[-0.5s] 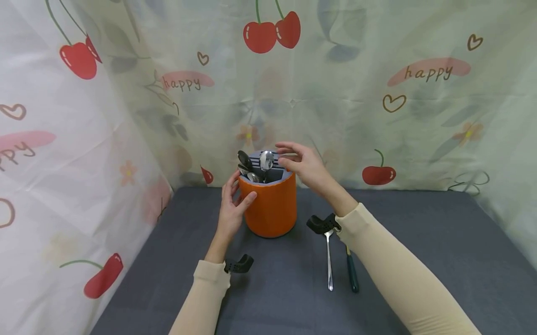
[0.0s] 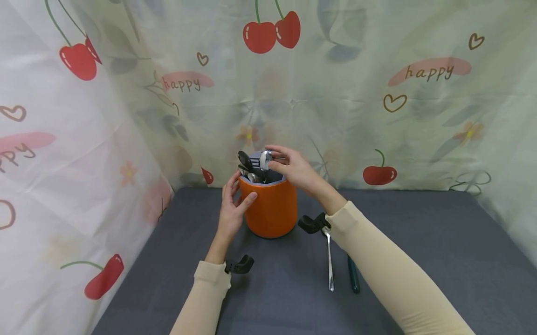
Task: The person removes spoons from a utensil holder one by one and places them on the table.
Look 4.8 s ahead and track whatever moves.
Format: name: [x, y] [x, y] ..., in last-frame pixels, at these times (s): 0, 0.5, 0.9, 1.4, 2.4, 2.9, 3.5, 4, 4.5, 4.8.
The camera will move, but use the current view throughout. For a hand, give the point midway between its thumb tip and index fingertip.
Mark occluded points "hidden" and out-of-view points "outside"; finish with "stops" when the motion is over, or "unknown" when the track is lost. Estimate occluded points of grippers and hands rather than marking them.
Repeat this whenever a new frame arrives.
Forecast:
cream-handled steel spoon: [265, 163] [265, 164] [262, 166] [261, 167] [282, 152] [310, 152] [334, 177] [343, 204] [355, 215] [364, 221]
right hand: [267, 156] [264, 158] [261, 159] [260, 162] [293, 125] [318, 122] [334, 146] [344, 171] [353, 182] [359, 186]

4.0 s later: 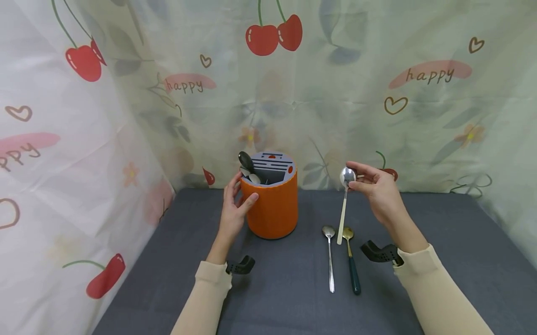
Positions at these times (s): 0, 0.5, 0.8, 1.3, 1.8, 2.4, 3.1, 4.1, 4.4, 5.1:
cream-handled steel spoon: [344, 205] [356, 216] [365, 222] [371, 231] [373, 245] [374, 257] [371, 259] stops
right hand: [345, 172] [354, 183] [360, 187] [363, 195] [366, 209] [364, 222] [363, 227] [362, 228] [363, 227] [369, 200]

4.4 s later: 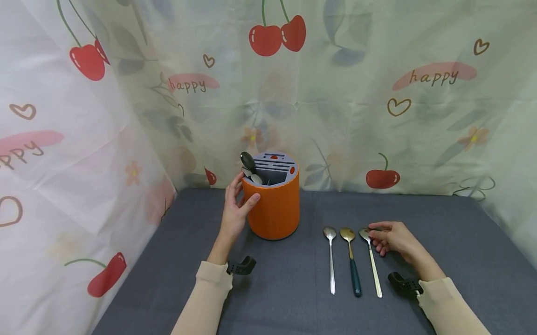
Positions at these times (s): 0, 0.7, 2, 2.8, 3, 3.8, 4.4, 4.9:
right hand: [365, 228] [371, 202] [355, 175] [323, 155] [316, 153] [289, 154] [268, 160] [258, 166]

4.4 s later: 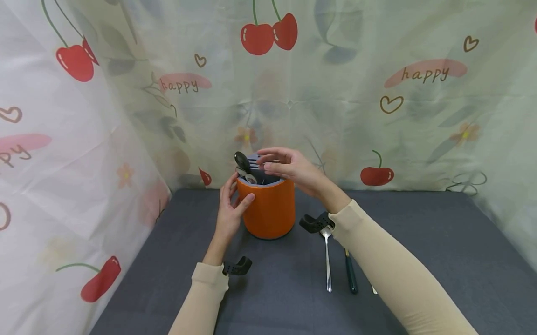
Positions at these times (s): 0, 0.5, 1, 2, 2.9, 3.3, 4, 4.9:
white-handled steel spoon: [251, 179] [251, 179] [251, 179] [254, 177] [268, 167] [276, 159] [310, 145] [345, 163]
right hand: [262, 159] [252, 165] [252, 174] [253, 175] [265, 151] [283, 131] [327, 111] [360, 133]

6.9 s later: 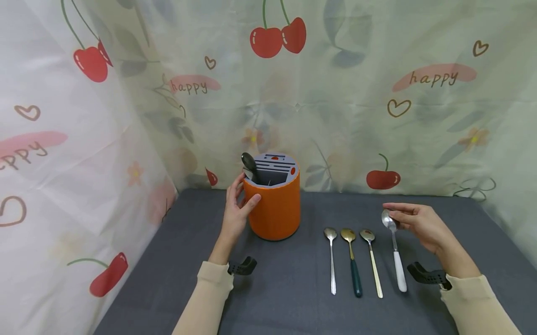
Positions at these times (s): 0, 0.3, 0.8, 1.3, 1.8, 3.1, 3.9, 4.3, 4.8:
white-handled steel spoon: [395, 249] [396, 256] [396, 261] stops
right hand: [379, 207] [377, 215] [381, 222] [379, 228] [382, 229] [392, 224] [384, 204] [373, 197] [362, 185]

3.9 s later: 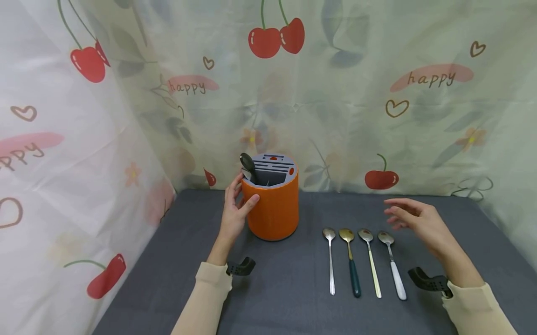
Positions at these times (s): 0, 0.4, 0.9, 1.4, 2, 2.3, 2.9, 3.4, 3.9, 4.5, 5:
right hand: [382, 204] [371, 197] [361, 185] [352, 175] [339, 164] [330, 158] [294, 152] [268, 155] [252, 155] [248, 160] [251, 163]

